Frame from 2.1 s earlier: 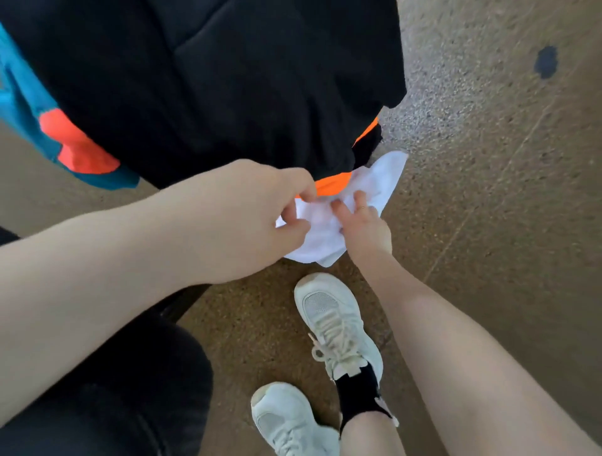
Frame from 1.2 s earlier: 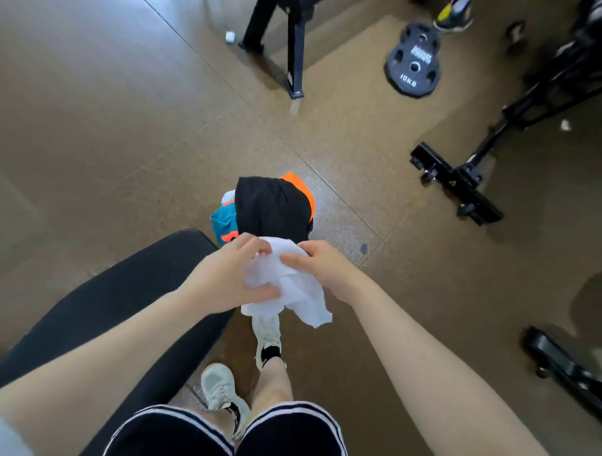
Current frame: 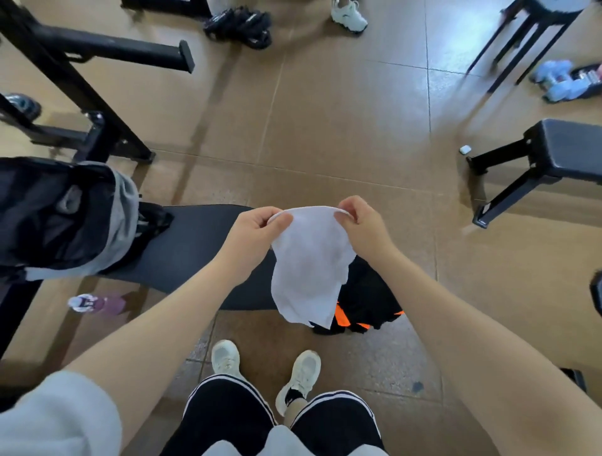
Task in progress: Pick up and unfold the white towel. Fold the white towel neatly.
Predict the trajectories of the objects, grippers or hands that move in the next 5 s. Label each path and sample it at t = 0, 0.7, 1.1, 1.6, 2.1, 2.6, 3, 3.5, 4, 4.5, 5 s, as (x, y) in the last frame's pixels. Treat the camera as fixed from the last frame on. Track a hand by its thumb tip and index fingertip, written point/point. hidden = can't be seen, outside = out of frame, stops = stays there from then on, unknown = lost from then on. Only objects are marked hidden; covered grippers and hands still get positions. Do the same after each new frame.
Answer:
white towel: (310, 263) (254, 241) (282, 276) (274, 283) (228, 280) (220, 250) (210, 241) (217, 247) (231, 246) (238, 245) (240, 246)
left hand: (289, 211)/(296, 225) (230, 183)/(228, 184) (269, 258)/(269, 242) (244, 253)/(250, 256) (184, 250)/(189, 253) (193, 206)/(191, 208) (234, 236)/(236, 231) (270, 264)/(256, 250) (282, 260)/(265, 233) (282, 261)/(272, 232) (275, 254)/(268, 240)
right hand: (337, 213)/(336, 215) (288, 232)/(285, 236) (276, 238)/(274, 239) (289, 273)/(290, 272) (253, 248)/(255, 250) (242, 202)/(242, 205) (287, 225)/(286, 227) (280, 241)/(280, 240) (309, 228)/(308, 228) (314, 244)/(332, 238) (314, 239)/(318, 231)

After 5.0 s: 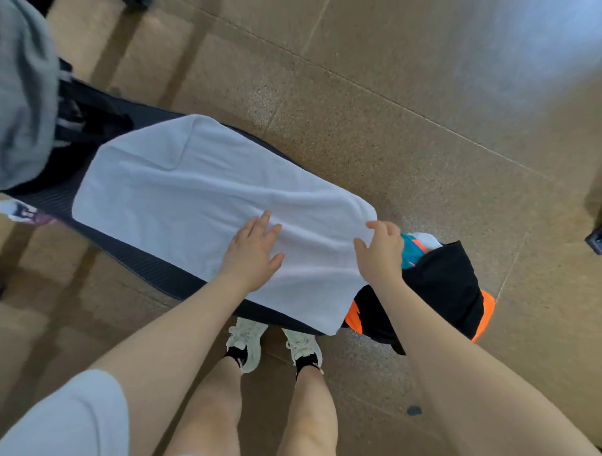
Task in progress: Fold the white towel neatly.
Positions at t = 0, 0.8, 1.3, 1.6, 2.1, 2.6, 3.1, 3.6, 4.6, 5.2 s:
white towel: (226, 216) (203, 218) (129, 192) (81, 179) (177, 203) (226, 215) (258, 236) (254, 219) (251, 212) (258, 222)
left hand: (283, 248)/(278, 216) (86, 195)/(77, 195) (1, 170)/outside outside (126, 224)/(113, 230) (253, 286)/(247, 285) (250, 196)/(263, 190) (225, 126)/(229, 118) (230, 307)/(238, 287) (255, 283)/(253, 279)
right hand: (358, 238)/(368, 223) (156, 156)/(163, 142) (107, 50)/(122, 61) (53, 22)/(60, 26) (246, 130)/(249, 122) (334, 188)/(326, 188) (347, 214)/(355, 215) (344, 181)/(344, 177) (298, 293)/(297, 299) (317, 263)/(324, 265)

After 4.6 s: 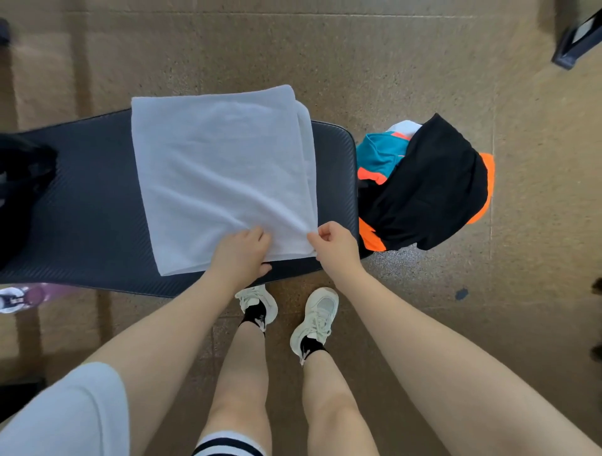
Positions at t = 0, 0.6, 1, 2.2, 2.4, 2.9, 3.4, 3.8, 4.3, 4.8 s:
white towel: (226, 179) (237, 185) (244, 194) (244, 188) (242, 188) (227, 188) (226, 177) (232, 182) (229, 181) (231, 199)
left hand: (254, 278)/(251, 256) (264, 241)/(262, 241) (230, 127)/(241, 110) (262, 112)/(252, 115) (229, 109)/(215, 108) (137, 100)/(136, 115) (176, 166)/(159, 141) (205, 209)/(173, 178) (163, 246)/(161, 250) (174, 264)/(162, 275)
right hand: (310, 232)/(312, 237) (313, 195)/(321, 195) (301, 115)/(302, 120) (313, 110)/(315, 101) (315, 115)/(315, 102) (303, 114)/(299, 106) (307, 143)/(309, 144) (319, 171)/(320, 174) (304, 241)/(310, 244) (305, 252)/(331, 245)

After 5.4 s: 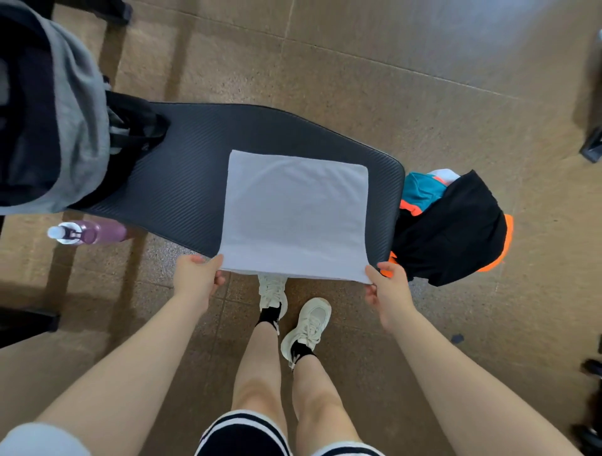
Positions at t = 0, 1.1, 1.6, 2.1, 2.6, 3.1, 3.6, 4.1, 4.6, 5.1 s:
white towel: (295, 216) (294, 172) (296, 168) (295, 171) (297, 175) (301, 176) (278, 165) (270, 172) (290, 170) (288, 177)
left hand: (219, 256)/(208, 256) (237, 146)/(239, 155) (238, 139)/(237, 143) (280, 183)/(272, 160) (277, 190)/(262, 145) (325, 209)/(327, 167) (290, 170)/(293, 170) (238, 190)/(219, 186) (292, 198)/(293, 189) (282, 240)/(281, 216)
right hand: (366, 268)/(374, 266) (360, 169)/(362, 155) (366, 160)/(366, 164) (291, 187)/(296, 162) (356, 198)/(374, 183) (350, 197)/(352, 194) (298, 195)/(297, 160) (275, 210)/(286, 162) (316, 191)/(309, 165) (312, 200)/(290, 187)

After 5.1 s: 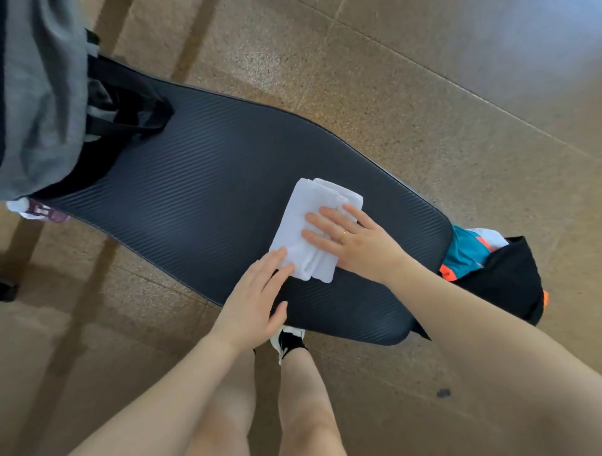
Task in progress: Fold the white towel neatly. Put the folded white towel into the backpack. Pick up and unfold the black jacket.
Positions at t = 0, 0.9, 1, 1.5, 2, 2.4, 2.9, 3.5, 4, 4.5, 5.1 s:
white towel: (313, 228) outside outside outside outside outside outside outside stops
black and orange jacket: (503, 280) (503, 280) (503, 280) (503, 280) (503, 280) (503, 280) (503, 280) (503, 280) (503, 280) (503, 280) (531, 323)
gray and black backpack: (42, 99) (42, 99) (42, 99) (63, 82) (21, 65) (1, 60) outside outside stops
left hand: (287, 299)/(292, 265) outside outside outside outside outside outside outside (247, 166)/(281, 117) (481, 274)/(489, 265) (486, 287)/(489, 284)
right hand: (332, 247)/(309, 226) outside outside outside outside outside outside outside (318, 221)/(338, 196) (507, 318)/(497, 309) (532, 333)/(531, 333)

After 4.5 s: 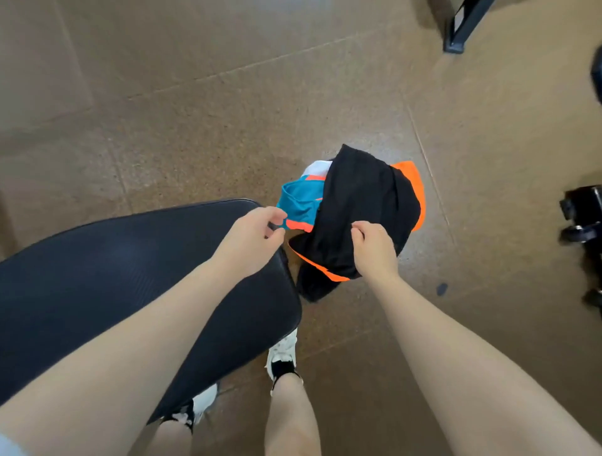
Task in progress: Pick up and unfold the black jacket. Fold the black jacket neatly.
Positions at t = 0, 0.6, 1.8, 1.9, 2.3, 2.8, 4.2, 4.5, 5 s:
black and orange jacket: (362, 212) (373, 216) hidden hidden hidden outside outside (105, 429) (169, 308)
left hand: (279, 228)/(286, 213) (302, 228)/(309, 221) unknown
right hand: (356, 228)/(353, 224) (383, 221)/(381, 222) unknown

